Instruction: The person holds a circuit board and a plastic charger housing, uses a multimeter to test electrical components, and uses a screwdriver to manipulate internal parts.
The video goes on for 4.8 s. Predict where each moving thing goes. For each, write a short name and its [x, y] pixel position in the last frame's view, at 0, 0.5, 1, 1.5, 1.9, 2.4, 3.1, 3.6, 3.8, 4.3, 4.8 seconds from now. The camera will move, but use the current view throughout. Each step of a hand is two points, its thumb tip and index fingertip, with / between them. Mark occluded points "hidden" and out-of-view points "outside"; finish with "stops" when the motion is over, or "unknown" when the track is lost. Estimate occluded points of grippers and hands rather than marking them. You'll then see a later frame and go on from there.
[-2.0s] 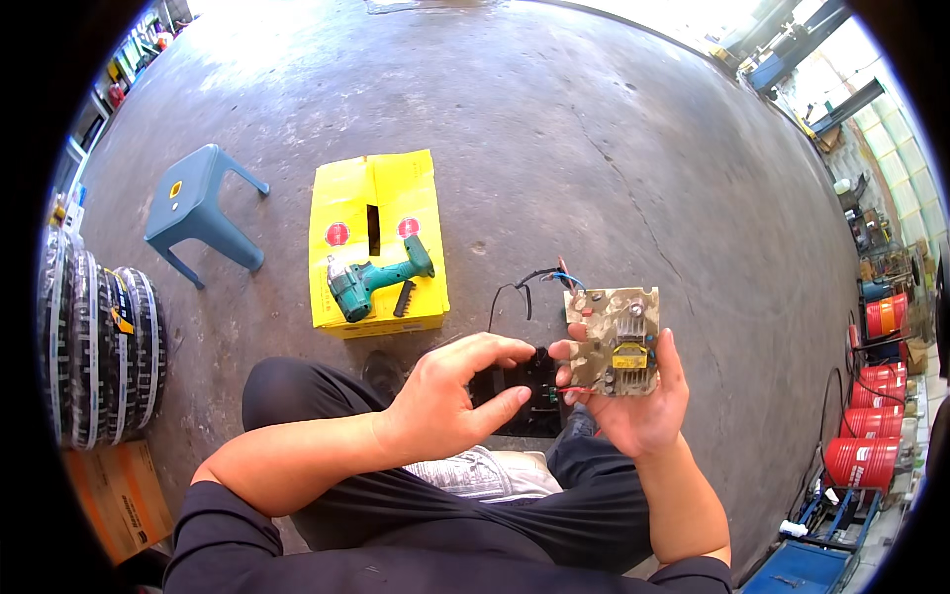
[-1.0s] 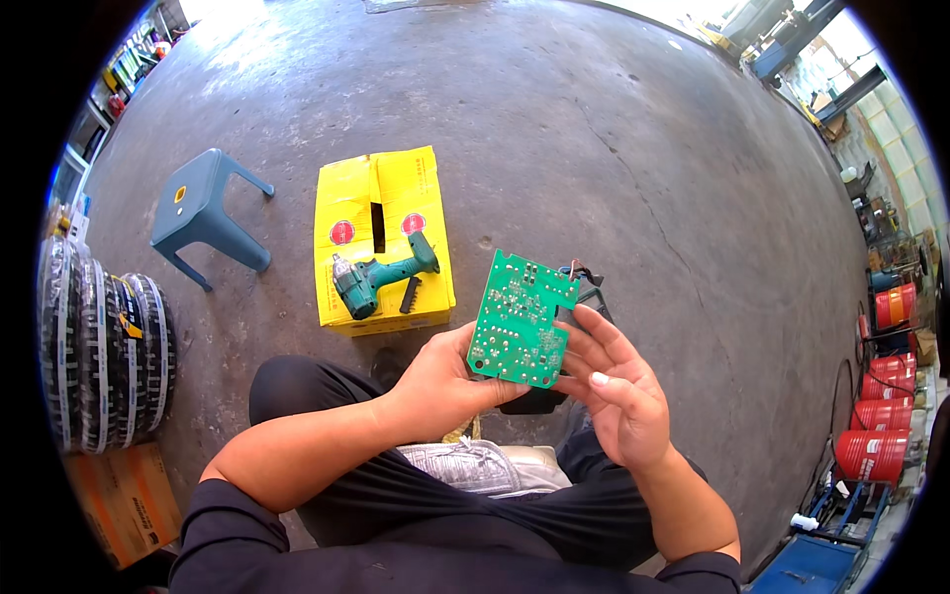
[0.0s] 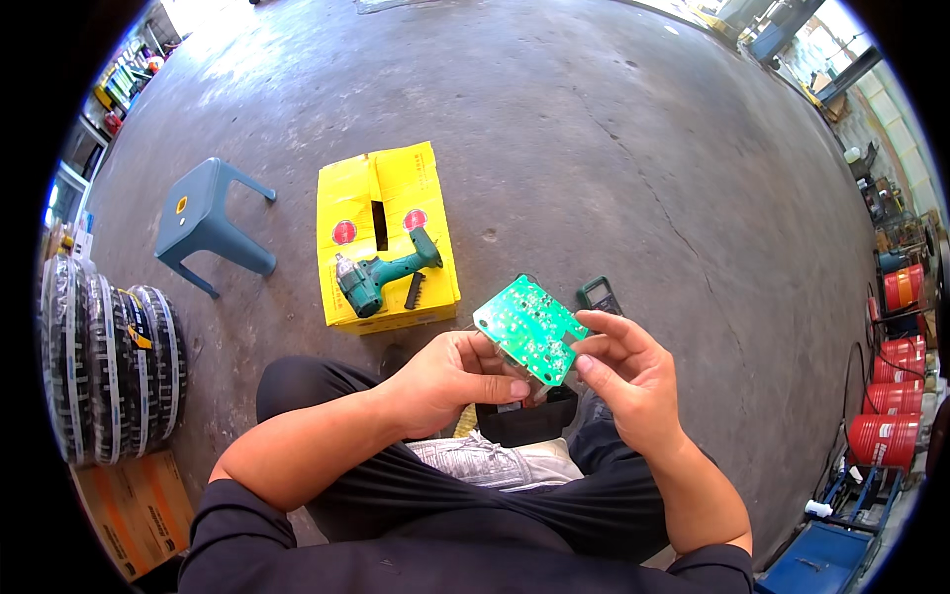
green circuit board: [530, 328] [537, 342] [555, 341] [554, 331] [548, 340] [540, 344] [545, 334] [547, 328] stops
black plastic charger housing: [527, 419] [521, 427] [517, 421] [498, 409] [492, 429] [500, 411] [509, 411] [508, 384] stops
left hand: [523, 388]/[540, 363] [519, 386]/[525, 377] [523, 386]/[530, 380] [517, 375]/[522, 366] [518, 387]/[521, 393] [521, 382]/[526, 384] [521, 377]/[526, 363] [508, 354]/[507, 347] [514, 356]/[513, 359] [516, 361]/[526, 356] [521, 359]/[528, 353]
right hand: [581, 363]/[580, 320] [592, 329]/[564, 319] [604, 325]/[590, 325] [609, 320]/[602, 314] [598, 319]/[586, 321] [582, 324]/[567, 334] [583, 324]/[577, 342] [589, 322]/[585, 342] [594, 321]/[587, 340] [593, 323]/[591, 344] [590, 332]/[579, 345]

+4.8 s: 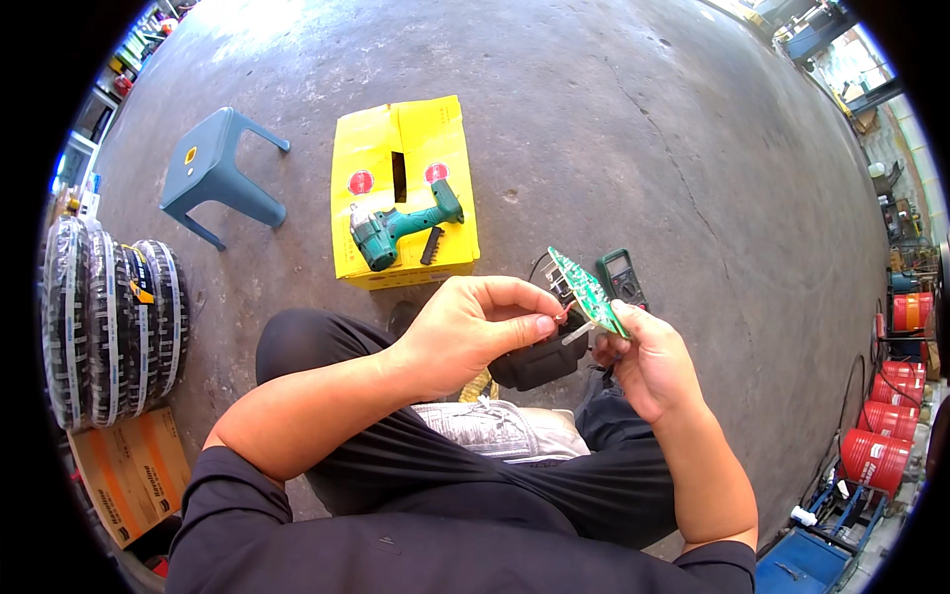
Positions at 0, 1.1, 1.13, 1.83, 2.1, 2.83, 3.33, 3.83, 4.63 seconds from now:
green circuit board: [586, 294] [598, 291] [599, 291] [611, 287] [612, 286] [606, 293] [565, 289] [561, 287] [571, 296]
black plastic charger housing: [537, 358] [544, 361] [544, 360] [541, 350] [542, 359] [539, 379] [518, 341] [525, 324] [531, 316]
left hand: [553, 324]/[559, 318] [537, 326]/[546, 318] [536, 325]/[545, 317] [542, 324]/[545, 317] [545, 330]/[554, 320] [553, 349]/[568, 341] [525, 302]/[533, 299] [515, 288]/[524, 292] [541, 294]/[536, 300]
right hand: [621, 302]/[609, 315] [652, 286]/[634, 282] [656, 285]/[638, 279] [672, 282]/[654, 269] [674, 282]/[655, 271] [661, 275]/[644, 270] [655, 263]/[644, 269] [636, 396]/[634, 403] [653, 404]/[650, 412]

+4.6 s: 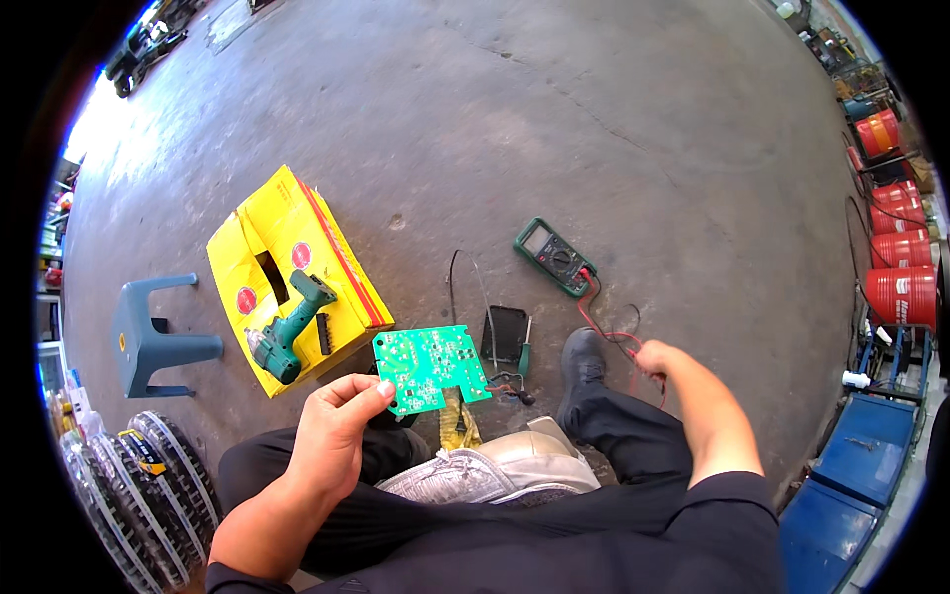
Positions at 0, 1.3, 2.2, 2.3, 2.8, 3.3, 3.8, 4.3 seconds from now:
green circuit board: [429, 367] [497, 430] [497, 426] [497, 426] [497, 423] [466, 390] [454, 401] [452, 394]
black plastic charger housing: [389, 414] [470, 447] [506, 516] [505, 519] [475, 483] [430, 429] [437, 462] [448, 457]
red multimeter probe: [655, 377] [532, 385] [502, 383] [486, 385] [667, 354] [478, 433] [533, 430] [519, 421]
black multimeter probe: hidden hidden hidden hidden [463, 434] [454, 431] [496, 443] [509, 449]
left hand: [389, 387]/[390, 391] [503, 496]/[509, 472] [505, 503]/[519, 493] [506, 500]/[517, 493] [473, 471]/[488, 463] [474, 472]/[487, 448] [448, 442]/[459, 428] [441, 442]/[454, 428]
right hand: [641, 363]/[642, 372] [538, 386]/[508, 393] [504, 369]/[474, 372] [488, 380]/[462, 377] [626, 369]/[607, 397] [449, 456]/[465, 437] [505, 444]/[510, 446] [504, 424]/[488, 453]

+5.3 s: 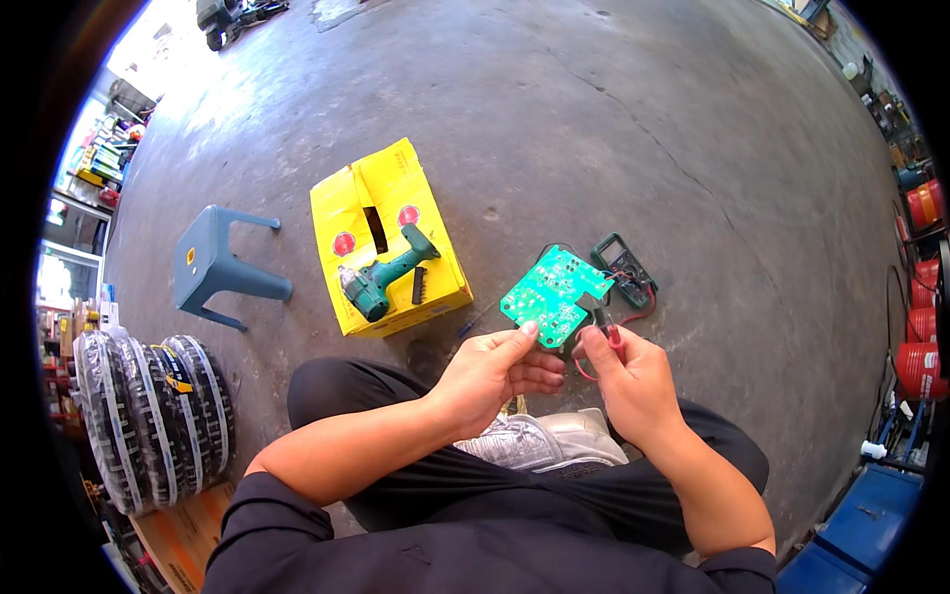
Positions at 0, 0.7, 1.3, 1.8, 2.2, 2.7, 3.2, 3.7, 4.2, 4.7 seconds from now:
green circuit board: [554, 294] [559, 304] [539, 277] [512, 227] [520, 241] [500, 221] [481, 220] [483, 227] [488, 230] [489, 232]
black plastic charger housing: hidden hidden [559, 338] [536, 290] [537, 328] [534, 348] [520, 332] [529, 330] [532, 330] [537, 331]
red multimeter probe: [615, 339] [577, 368] [607, 328] [581, 331] [571, 307] [601, 336] [551, 366] [522, 356] stops
black multimeter probe: [600, 322] [558, 410] [510, 373] [461, 354] [458, 364] [468, 346] [471, 340] [476, 345] stops
left hand: [532, 324]/[554, 349] [537, 340]/[557, 355] [510, 314]/[523, 323] [462, 271]/[486, 289] [463, 287]/[487, 303] [463, 270]/[486, 271] [464, 271]/[481, 277] [466, 278]/[482, 283] stops
right hand: [583, 340]/[580, 354] [551, 372]/[541, 422] [587, 344]/[588, 360] [555, 371]/[579, 323] [555, 356]/[568, 294] [545, 359]/[585, 303] [574, 352]/[568, 359] [528, 365]/[522, 384] stops

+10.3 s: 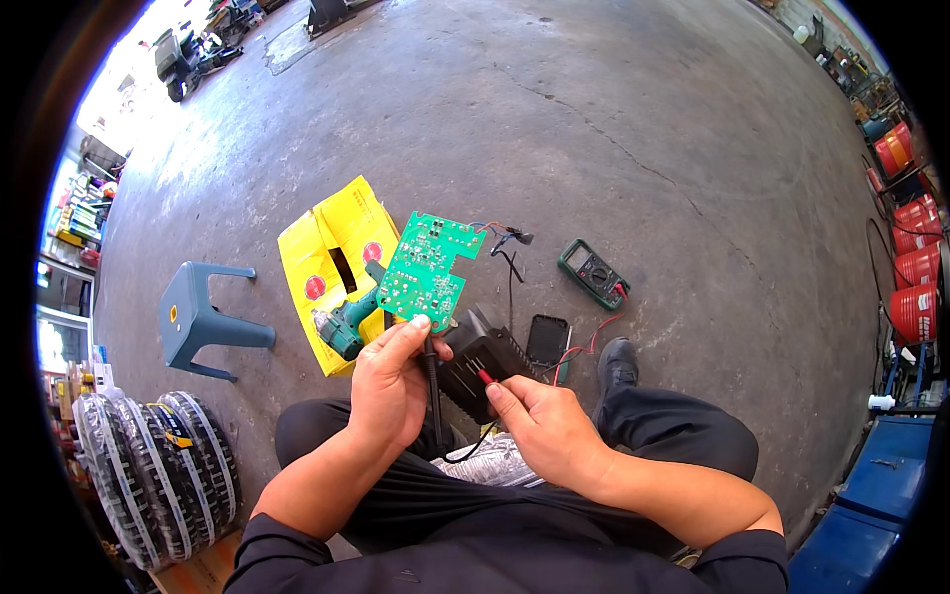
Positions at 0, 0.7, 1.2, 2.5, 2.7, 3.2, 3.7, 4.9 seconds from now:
green circuit board: [433, 271] [440, 272] [463, 286] [469, 286] [471, 287] [476, 289] [448, 276] [459, 283]
black plastic charger housing: [486, 356] [487, 351] [501, 358] [514, 357] [514, 356] [513, 363] [494, 354] [500, 353]
red multimeter probe: [485, 379] [509, 406] [516, 417] [506, 425] [505, 425] [500, 429] [494, 396] [489, 389]
black multimeter probe: [443, 388] [456, 394] [475, 403] [466, 404] [465, 404] [465, 404] [443, 396] [439, 401]
right hand: [494, 388]/[497, 404] [463, 429]/[469, 418] [475, 424]/[473, 436] [468, 427]/[463, 446] [469, 428]/[464, 448] [469, 430]/[463, 450] [496, 398]/[502, 430] [495, 392]/[497, 429]

